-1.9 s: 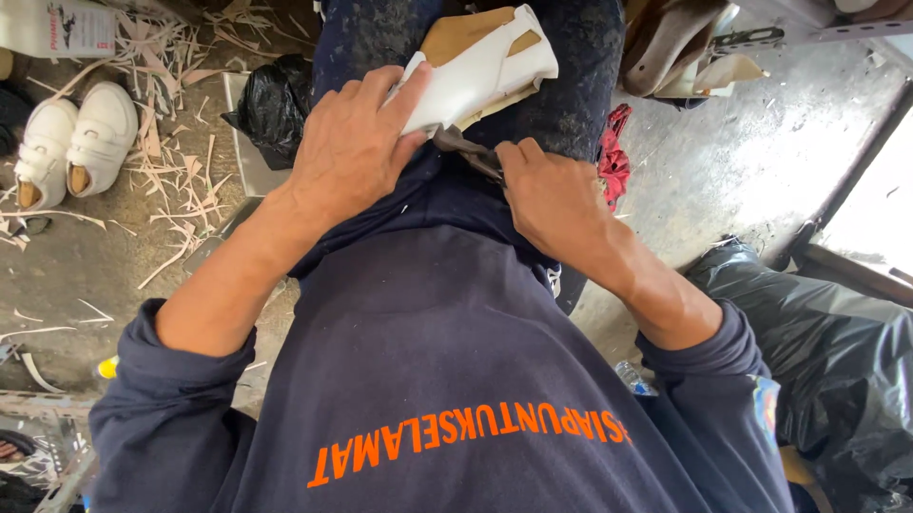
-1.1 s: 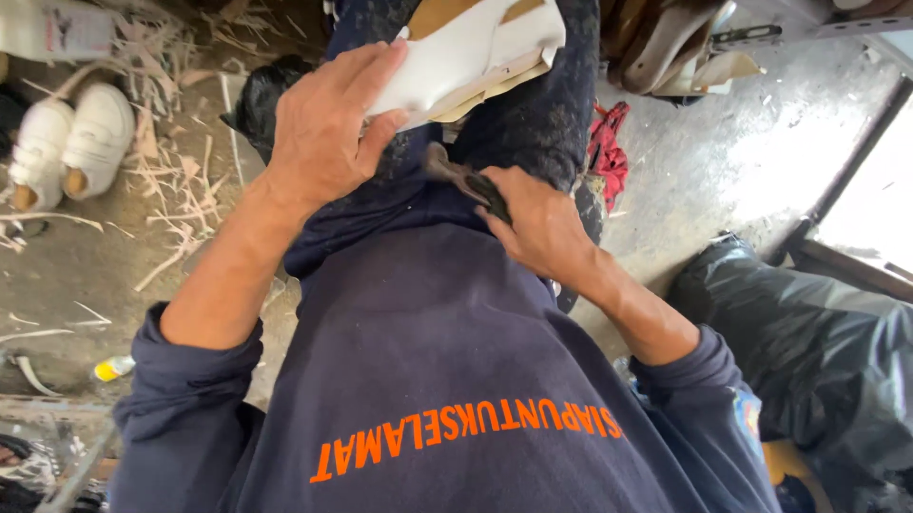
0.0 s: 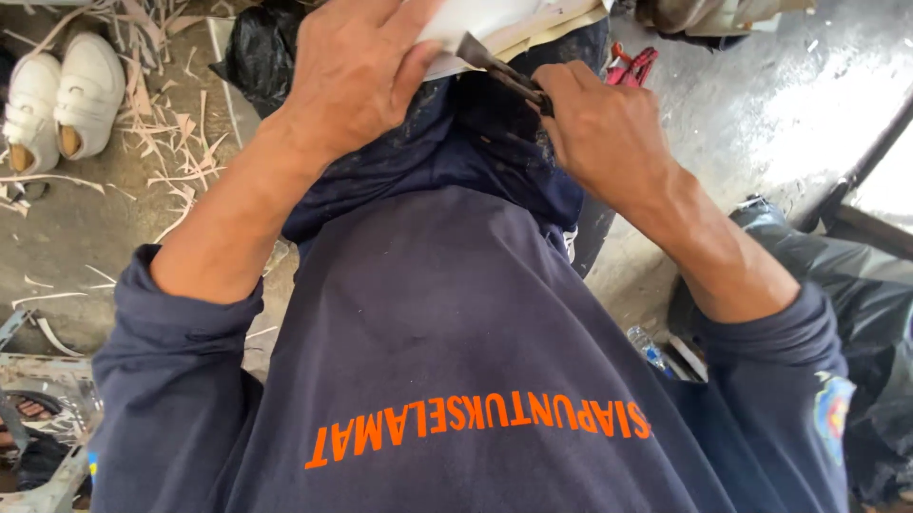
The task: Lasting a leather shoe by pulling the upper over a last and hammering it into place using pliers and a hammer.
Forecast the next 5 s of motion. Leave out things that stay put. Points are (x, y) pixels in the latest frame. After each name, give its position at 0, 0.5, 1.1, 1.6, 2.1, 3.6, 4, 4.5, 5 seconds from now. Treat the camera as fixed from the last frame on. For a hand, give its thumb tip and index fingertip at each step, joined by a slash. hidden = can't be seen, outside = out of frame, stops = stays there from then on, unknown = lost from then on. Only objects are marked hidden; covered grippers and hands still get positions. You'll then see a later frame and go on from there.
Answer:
white leather shoe on wooden last: (499, 23) (514, 13) (523, 6) outside (529, 5) outside outside outside (509, 1)
metal lasting pliers: (511, 78) (510, 100) (517, 95) (532, 68) (517, 87) (545, 199) stops
left hand: (437, 37)/outside (471, 46)/outside (472, 35)/outside (465, 20)/outside (486, 41)/outside outside (504, 1)/outside (499, 11)/outside (511, 29)/outside
right hand: (543, 112)/(551, 90) (546, 127)/(556, 126) (532, 120)/(538, 108) (544, 89)/(556, 89) (538, 127)/(558, 116) outside outside outside outside/(573, 7)

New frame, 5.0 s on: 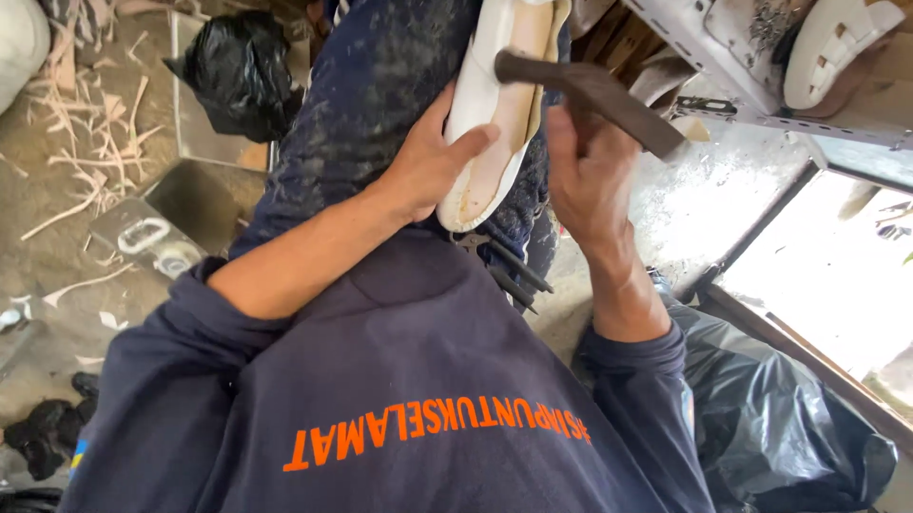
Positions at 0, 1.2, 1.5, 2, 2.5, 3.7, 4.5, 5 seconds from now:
white leather shoe on wooden last: (495, 107) (507, 112) (506, 108) (501, 111) (503, 116) (462, 102) (494, 120) (494, 128)
hammer with wooden handle: (588, 100) (524, 231) (513, 251) (519, 243) (535, 269) (505, 196) (701, 172) hidden
left hand: (495, 132)/(477, 83) (493, 183)/(466, 92) (492, 181)/(461, 89) (492, 197)/(455, 93) (478, 210)/(453, 99) (408, 154)/(415, 87) (419, 175)/(433, 136) (429, 212)/(418, 155)
right hand: (545, 116)/(550, 134) (516, 203)/(530, 174) (514, 197)/(504, 167) (520, 204)/(527, 178) (529, 223)/(526, 233) (507, 178)/(531, 161) (597, 165)/(601, 148) unknown

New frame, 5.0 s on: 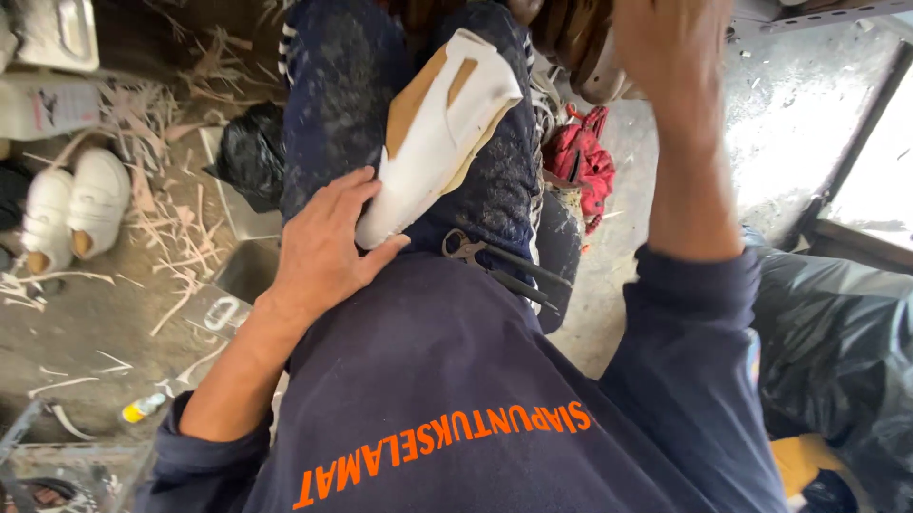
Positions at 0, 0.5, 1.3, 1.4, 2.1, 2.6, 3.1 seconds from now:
white leather shoe on wooden last: (439, 137) (475, 113) (447, 221) (446, 218) (414, 112) (425, 116) (434, 76)
metal lasting pliers: (499, 265) (499, 265) (499, 265) (499, 265) (499, 265) (499, 265) (525, 207)
left hand: (402, 231)/(375, 183) (515, 132)/(473, 5) (458, 276)/(339, 197) (459, 285)/(434, 217) (394, 147)/(391, 135) (398, 158)/(376, 107) (393, 117)/(392, 67)

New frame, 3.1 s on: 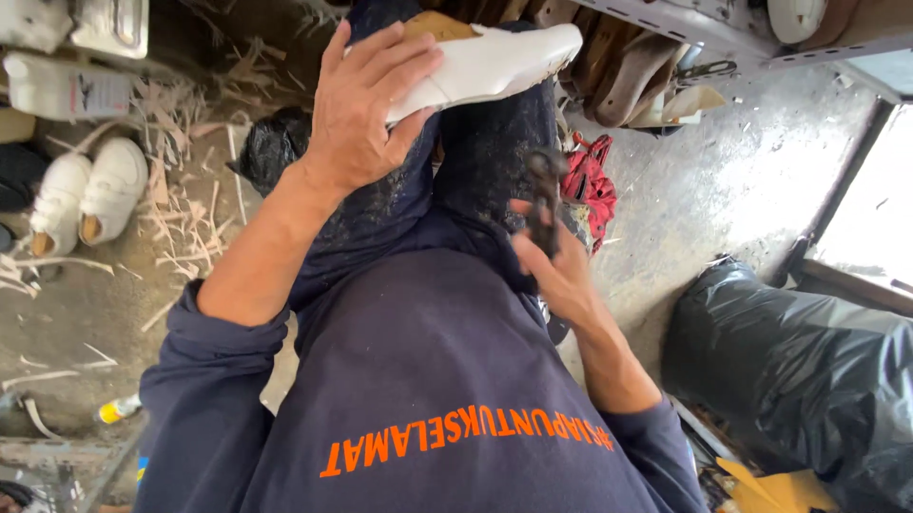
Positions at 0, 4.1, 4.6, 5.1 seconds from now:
white leather shoe on wooden last: (474, 66) hidden hidden (437, 82)
metal lasting pliers: (542, 202) (489, 133) (509, 98) (502, 97)
right hand: (527, 220)/(509, 208) (495, 169)/(501, 152) (509, 133)/(518, 80) (503, 144)/(511, 79)

